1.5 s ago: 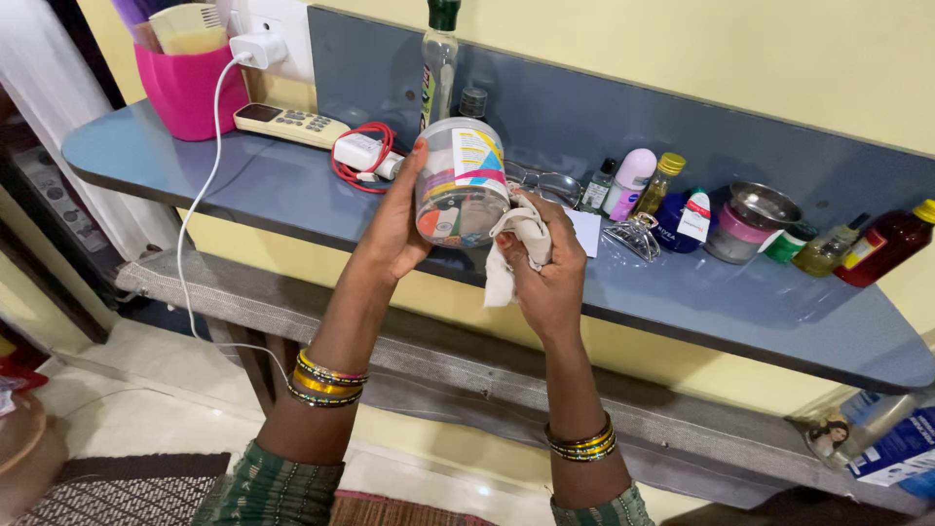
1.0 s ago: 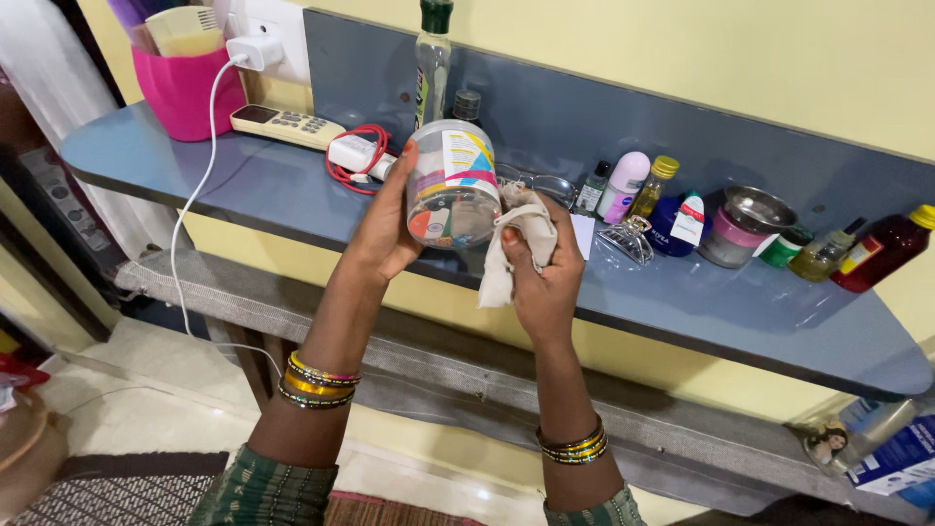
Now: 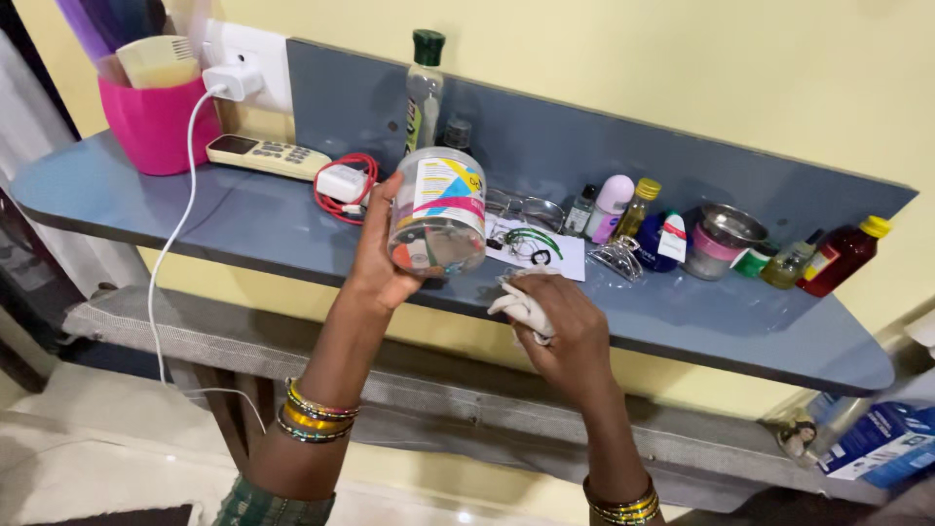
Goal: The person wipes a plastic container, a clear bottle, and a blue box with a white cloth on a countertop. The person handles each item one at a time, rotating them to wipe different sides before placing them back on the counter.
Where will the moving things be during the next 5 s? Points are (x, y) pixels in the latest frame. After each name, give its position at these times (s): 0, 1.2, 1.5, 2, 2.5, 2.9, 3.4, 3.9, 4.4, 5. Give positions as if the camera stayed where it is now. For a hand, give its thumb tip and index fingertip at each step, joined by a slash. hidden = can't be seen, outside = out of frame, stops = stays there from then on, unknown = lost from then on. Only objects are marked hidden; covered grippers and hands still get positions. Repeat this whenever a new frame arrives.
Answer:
clear plastic container with colorful label: (438, 212) (455, 225) (466, 241) (477, 241) (478, 238) (481, 242) (486, 265) (489, 278) (497, 277) (489, 286)
white cloth: (523, 304) (531, 319) (530, 316) (533, 315) (532, 312) (535, 316) (545, 319) (647, 305) (669, 304) (682, 318)
left hand: (388, 175)/(447, 178) (414, 191)/(448, 186) (456, 228)/(436, 181) (500, 283)/(433, 166) (498, 294)/(436, 166) (505, 292)/(438, 184) (506, 308)/(448, 220) (507, 304)/(460, 255) (513, 296)/(462, 249) (509, 310)/(461, 280)
right hand: (512, 318)/(515, 281) (518, 323)/(528, 287) (514, 318)/(526, 282) (516, 316)/(525, 281) (516, 316)/(527, 282) (517, 319)/(527, 285) (523, 320)/(533, 287) (627, 301)/(640, 272) (652, 305)/(674, 273) (673, 339)/(690, 321)

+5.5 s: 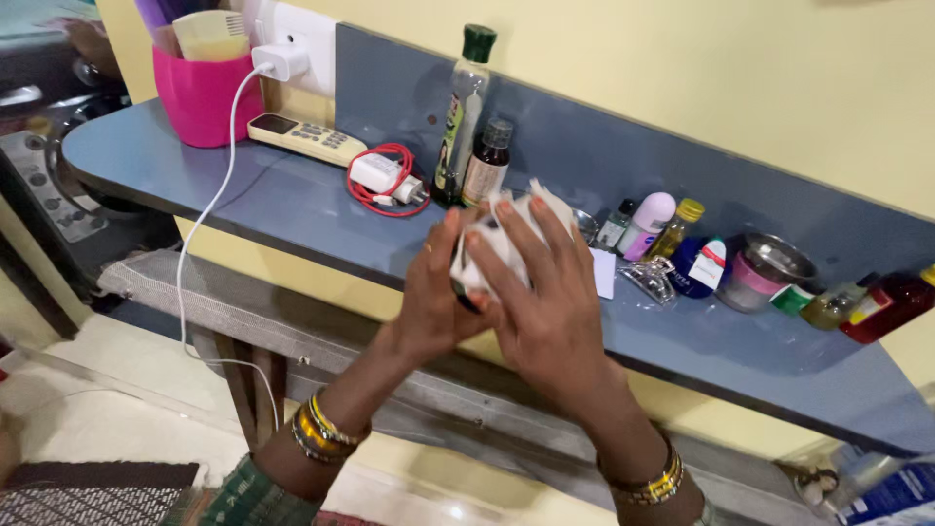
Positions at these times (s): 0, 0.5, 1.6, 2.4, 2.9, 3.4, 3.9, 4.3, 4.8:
clear plastic container with colorful label: (465, 285) (480, 240) (476, 234) (460, 237) (466, 238) (461, 225) (456, 221) stops
white cloth: (504, 241) (578, 214) (531, 200) (520, 211) (537, 240) (512, 272) (498, 255) (538, 261) (539, 260)
left hand: (510, 289)/(453, 213) (504, 285)/(443, 173) (492, 297)/(444, 172) (472, 293)/(448, 183) (463, 268)/(440, 176) (462, 238)/(439, 190) (470, 246)/(433, 190) (457, 231)/(435, 184) (444, 205)/(432, 184)
right hand: (490, 297)/(479, 243) (591, 223)/(596, 180) (525, 256)/(522, 224) (497, 274)/(498, 242) (521, 277)/(544, 238) (506, 286)/(519, 262) (491, 290)/(499, 251) (531, 273)/(550, 249) (531, 276)/(551, 250)

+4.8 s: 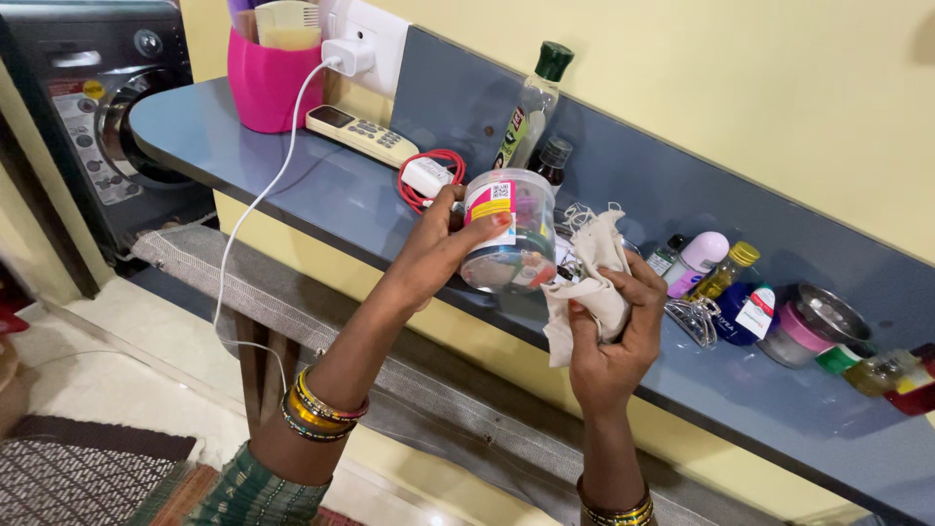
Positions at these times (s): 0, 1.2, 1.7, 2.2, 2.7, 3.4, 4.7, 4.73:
clear plastic container with colorful label: (508, 231) (501, 228) (510, 244) (519, 249) (526, 266) (528, 271) (526, 260) (524, 261)
white cloth: (589, 283) (528, 280) (569, 309) (582, 337) (573, 327) (566, 336) (558, 253) (557, 254)
left hand: (500, 218)/(486, 194) (501, 222)/(486, 198) (516, 273)/(482, 190) (511, 302)/(496, 204) (507, 320)/(497, 242) (538, 330)/(508, 212) (536, 314)/(503, 195) (536, 315)/(502, 195)
right hand: (577, 297)/(603, 275) (511, 297)/(541, 243) (570, 306)/(579, 292) (602, 322)/(603, 299) (512, 330)/(594, 256) (515, 337)/(577, 249) (531, 273)/(555, 242) (533, 274)/(558, 242)

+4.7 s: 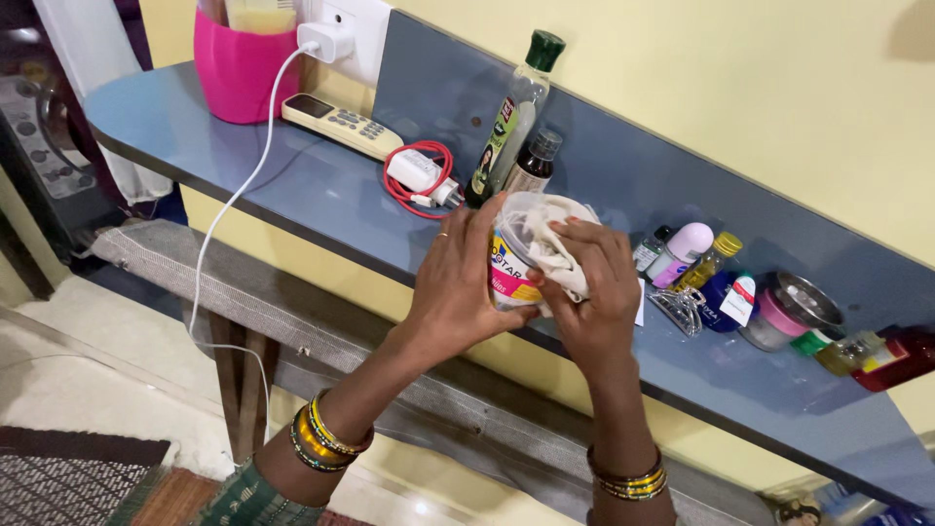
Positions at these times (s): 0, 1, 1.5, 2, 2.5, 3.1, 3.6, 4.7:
clear plastic container with colorful label: (517, 257) (529, 257) (532, 260) (525, 253) (505, 267) (501, 248) (486, 283) (560, 280)
white cloth: (552, 251) (590, 264) (592, 270) (567, 268) (554, 270) (540, 275) (497, 222) (500, 238)
left hand: (530, 311)/(495, 190) (518, 322)/(519, 197) (534, 337)/(538, 225) (532, 325)/(533, 214) (510, 299)/(512, 201) (509, 317)/(502, 218) (508, 311)/(462, 168) (471, 229)/(479, 191)
right hand: (529, 271)/(554, 239) (584, 273)/(597, 244) (583, 276)/(598, 243) (560, 286)/(560, 246) (512, 323)/(541, 257) (533, 302)/(548, 261) (474, 262)/(493, 200) (482, 315)/(633, 215)

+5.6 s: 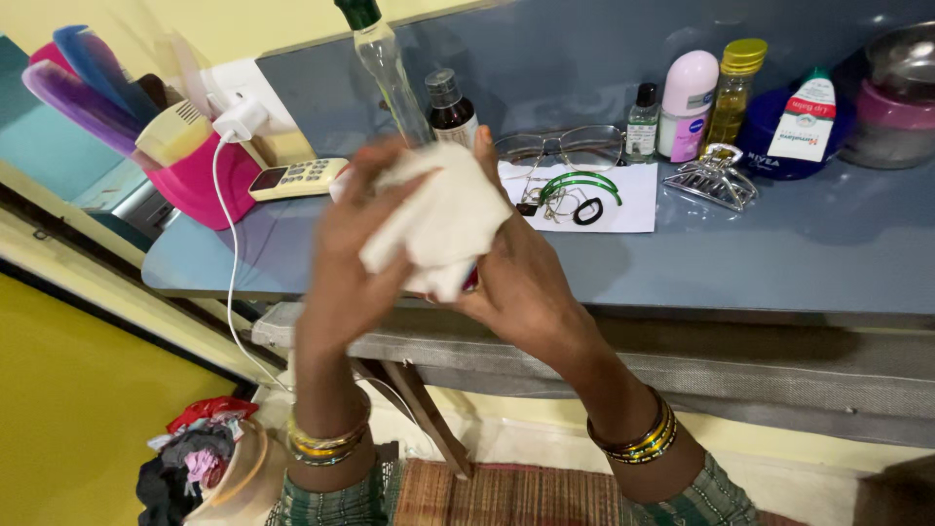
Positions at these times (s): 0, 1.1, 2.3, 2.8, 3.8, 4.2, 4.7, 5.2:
clear plastic container with colorful label: (472, 278) (408, 235) (409, 225) (434, 261) (271, 248) (50, 264) (93, 237) (99, 238)
white cloth: (438, 219) (372, 260) (351, 242) (445, 187) (297, 306) (179, 335) (161, 310) (183, 298)
left hand: (402, 248)/(425, 177) (412, 293)/(344, 251) (355, 256)/(315, 201) (453, 215)/(464, 155) (302, 294)/(297, 283) (170, 309)/(92, 283) (164, 283)/(90, 253) (184, 274)/(125, 245)
right hand: (425, 293)/(496, 133) (413, 287)/(448, 163) (416, 277)/(449, 144) (426, 274)/(445, 142) (316, 294)/(299, 160) (134, 297)/(84, 177) (139, 268)/(124, 162) (151, 269)/(141, 176)

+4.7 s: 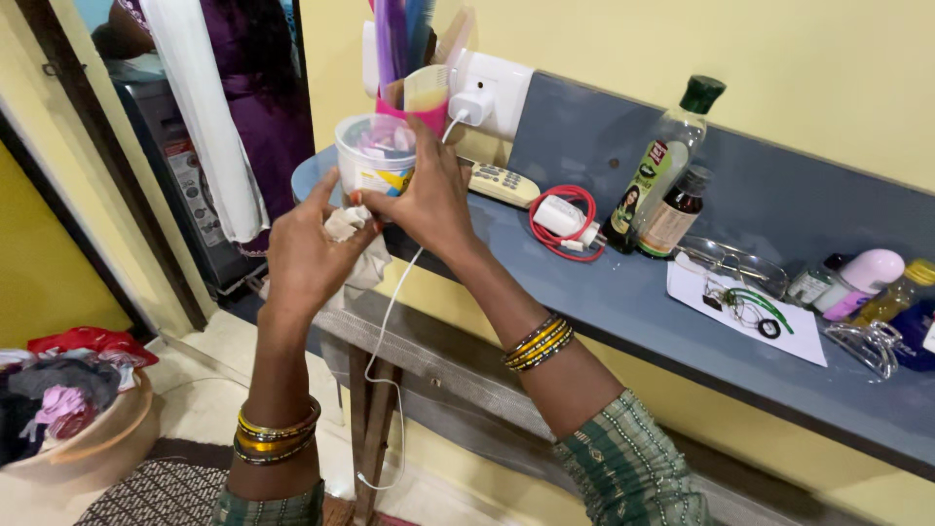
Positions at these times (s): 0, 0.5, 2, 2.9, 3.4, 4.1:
clear plastic container with colorful label: (375, 161) (381, 164) (400, 171) (411, 178) (447, 166) (447, 177)
white cloth: (358, 245) (367, 243) (375, 240) (378, 241) (393, 248) (343, 223)
white charging cable: (389, 310) (389, 310) (389, 310) (446, 289) (375, 289) (347, 284)
left hand: (383, 226)/(333, 165) (388, 225)/(347, 172) (387, 233)/(365, 176) (406, 231)/(369, 175) (404, 237)/(401, 186) (361, 201)/(350, 194)
right hand: (356, 199)/(412, 114) (363, 205)/(420, 133) (376, 197)/(430, 153) (459, 197)/(474, 158) (408, 197)/(407, 173) (450, 204)/(465, 158)

